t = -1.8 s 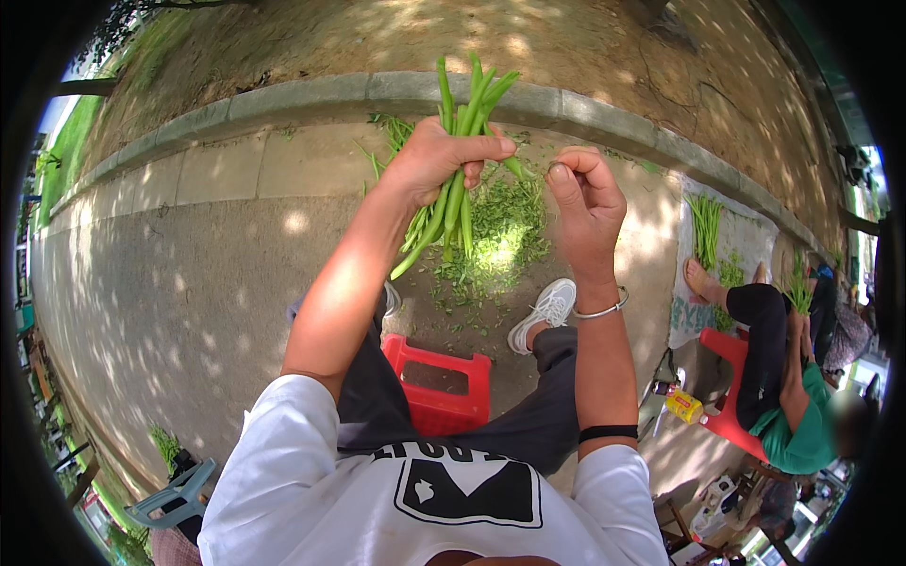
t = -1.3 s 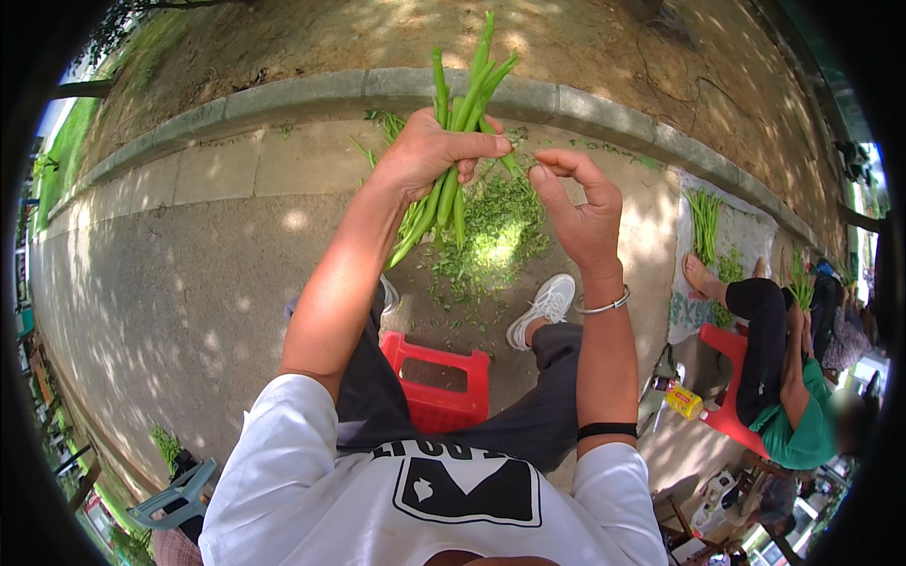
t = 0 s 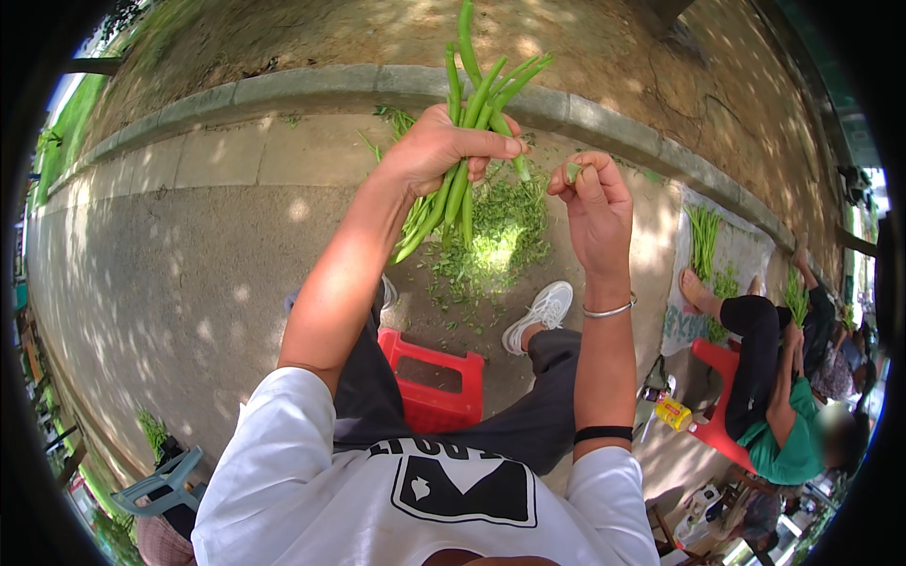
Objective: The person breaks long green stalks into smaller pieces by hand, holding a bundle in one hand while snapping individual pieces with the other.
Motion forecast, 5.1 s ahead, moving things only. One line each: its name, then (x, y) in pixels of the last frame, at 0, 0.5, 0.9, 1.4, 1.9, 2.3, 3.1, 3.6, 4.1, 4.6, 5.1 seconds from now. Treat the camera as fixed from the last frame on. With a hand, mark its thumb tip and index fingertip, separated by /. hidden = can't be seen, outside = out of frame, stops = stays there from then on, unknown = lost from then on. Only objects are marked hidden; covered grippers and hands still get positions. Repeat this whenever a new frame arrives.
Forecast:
bundle of green stalks: (463, 147) (468, 151) (471, 156) (474, 154) (464, 153) (464, 149) (463, 152) (471, 164) (470, 156) stops
left hand: (519, 145)/(515, 133) (522, 156)/(518, 140) (524, 165)/(517, 148) (528, 158)/(524, 141) (520, 157)/(516, 139) (518, 149)/(512, 133) (515, 157)/(517, 135) (520, 180)/(519, 159) (509, 168)/(512, 147) (505, 165)/(506, 141) (505, 149)/(501, 134)
right hand: (583, 172)/(571, 164) (540, 182)/(537, 174) (533, 184)/(536, 177) (549, 173)/(547, 172) (541, 173)/(535, 167) (532, 181)/(526, 185) (536, 239)/(536, 235) (531, 191)/(529, 184) (553, 186)/(554, 179) (522, 186)/(521, 183) (528, 180)/(536, 182)

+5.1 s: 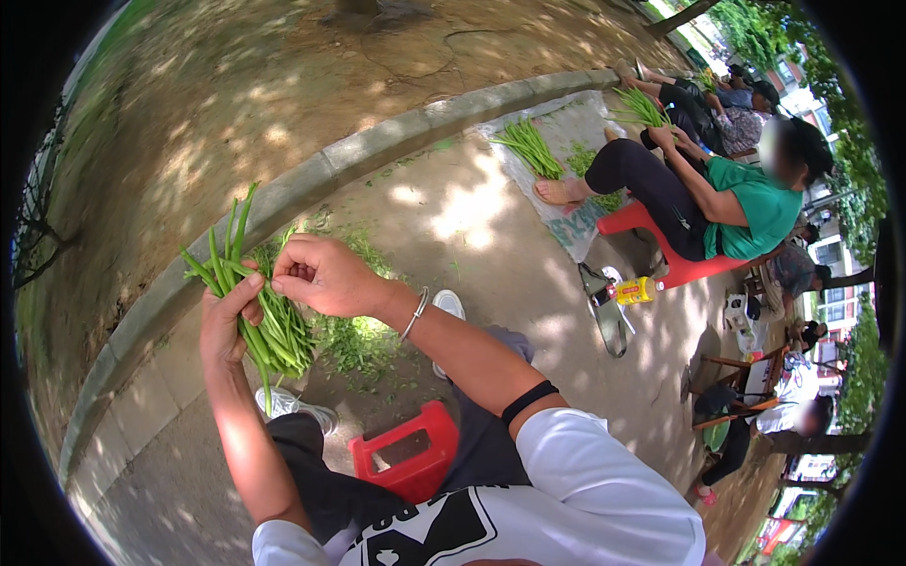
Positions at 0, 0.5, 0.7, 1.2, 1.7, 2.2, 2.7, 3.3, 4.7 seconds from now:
bundle of green stalks: (238, 297) (237, 299) (231, 298) (232, 297) (232, 295) (230, 291) (241, 292) (275, 288) (293, 293)
left hand: (255, 276)/(250, 264) (245, 284)/(246, 264) (238, 280)/(239, 261) (246, 281)/(241, 260) (247, 276)/(238, 255) (247, 271)/(232, 256) (266, 277)/(253, 264) (310, 293)/(298, 278) (268, 256)/(283, 262)
right hand: (280, 286)/(288, 281) (277, 288)/(282, 283) (282, 284)/(284, 281) (276, 274)/(281, 281) (274, 263)/(275, 283) (279, 290)/(287, 306) (302, 281)/(306, 276) (289, 285)/(300, 284) (282, 307)/(288, 309)

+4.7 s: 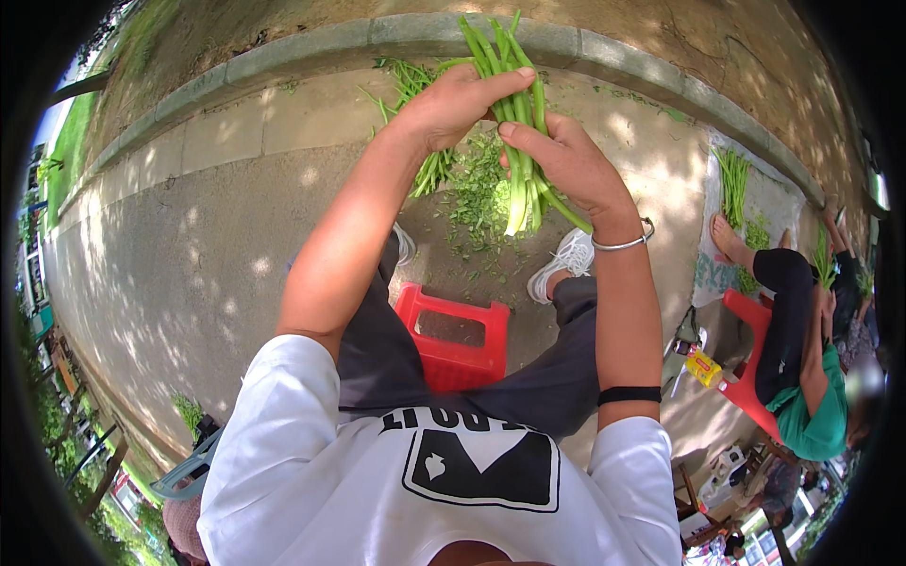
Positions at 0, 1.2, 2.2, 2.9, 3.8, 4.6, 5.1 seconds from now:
bundle of green stalks: (518, 125) (574, 154) (507, 121) (555, 87) (603, 97) (496, 69) (502, 93)
left hand: (522, 72)/(523, 89) (429, 149)/(413, 139) (511, 117)/(502, 89) (572, 164)/(546, 92) (592, 98)/(587, 132) (528, 68)/(541, 45) (530, 105)/(551, 95)
right hand: (503, 129)/(498, 134) (557, 147)/(555, 142) (531, 109)/(509, 108) (568, 100)/(543, 98) (629, 106)/(569, 99) (561, 104)/(528, 117) (572, 93)/(574, 72)

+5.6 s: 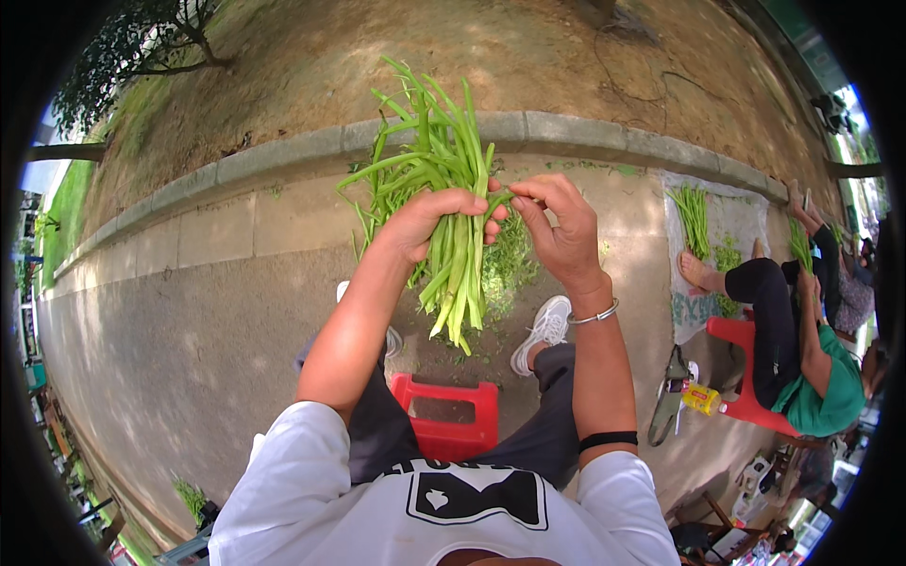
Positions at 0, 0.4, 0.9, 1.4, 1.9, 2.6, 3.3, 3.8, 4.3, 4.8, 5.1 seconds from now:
bundle of green stalks: (453, 205) (462, 204) (464, 211) (443, 202) (450, 199) (437, 197) (443, 206) (427, 190) (425, 190) (441, 191) (425, 194)
left hand: (479, 202)/(495, 185) (490, 199)/(497, 197) (500, 225)/(498, 221) (471, 219)/(470, 198) (467, 223)/(467, 204) (460, 216)/(460, 196) (466, 220)/(460, 186) (443, 199)/(429, 171) (426, 192)/(408, 173) (449, 191)/(426, 177) (426, 188)/(409, 176)
right hand: (520, 201)/(519, 188) (512, 188)/(523, 175) (577, 170)/(576, 167) (549, 169)/(545, 162) (588, 170)/(601, 145) (581, 176)/(577, 172) (682, 182)/(673, 170) (614, 173)/(619, 151) (578, 188)/(579, 173) (641, 172)/(631, 162) (642, 169)/(642, 157)

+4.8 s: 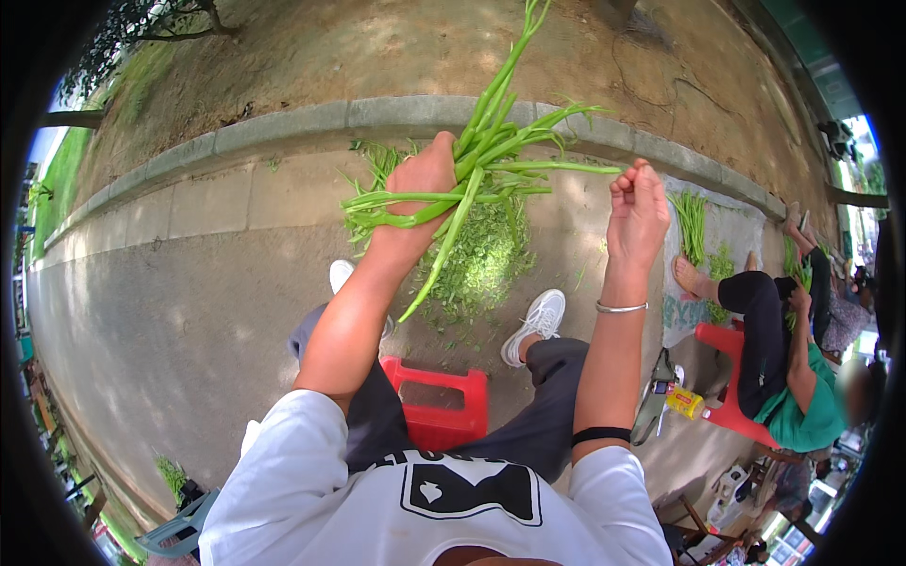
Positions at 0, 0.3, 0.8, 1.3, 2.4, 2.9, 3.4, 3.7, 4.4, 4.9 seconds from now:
bundle of green stalks: (456, 173) (439, 175) (447, 174) (458, 179) (447, 174) (456, 175) (437, 174) (440, 179) stops
left hand: (464, 174)/(441, 157) (440, 168)/(424, 154) (435, 158)/(434, 152) (444, 163)/(444, 155) (436, 158)/(434, 149) (456, 166)/(448, 151) (436, 160)/(433, 148) (437, 159)/(435, 148) (430, 163)/(429, 153) (430, 164)/(429, 153)
right hand: (657, 175)/(647, 164) (658, 172)/(659, 161) (597, 173)/(605, 158) (592, 179)/(596, 176) (598, 170)/(617, 147) (595, 168)/(595, 165) (676, 181)/(675, 175) (607, 172)/(609, 156) (564, 197)/(562, 193) (566, 203)/(563, 198)

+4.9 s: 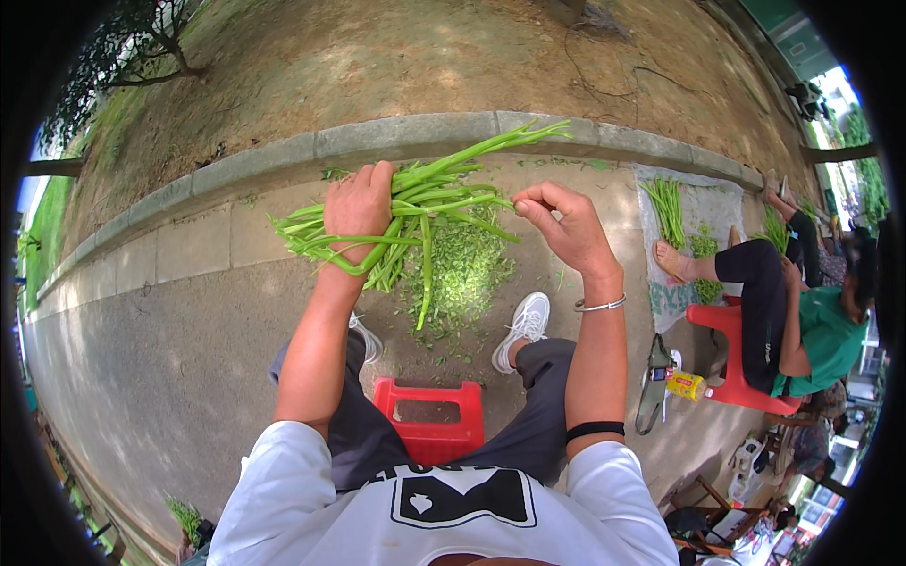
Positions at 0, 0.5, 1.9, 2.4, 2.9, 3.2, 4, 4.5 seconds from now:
right hand: (524, 206)/(522, 201) (588, 163)/(586, 161) (568, 169)/(574, 153) (551, 170)/(552, 165) (577, 167)/(582, 151) (540, 173)/(547, 151) (506, 204)/(510, 198) (529, 177)/(531, 178)

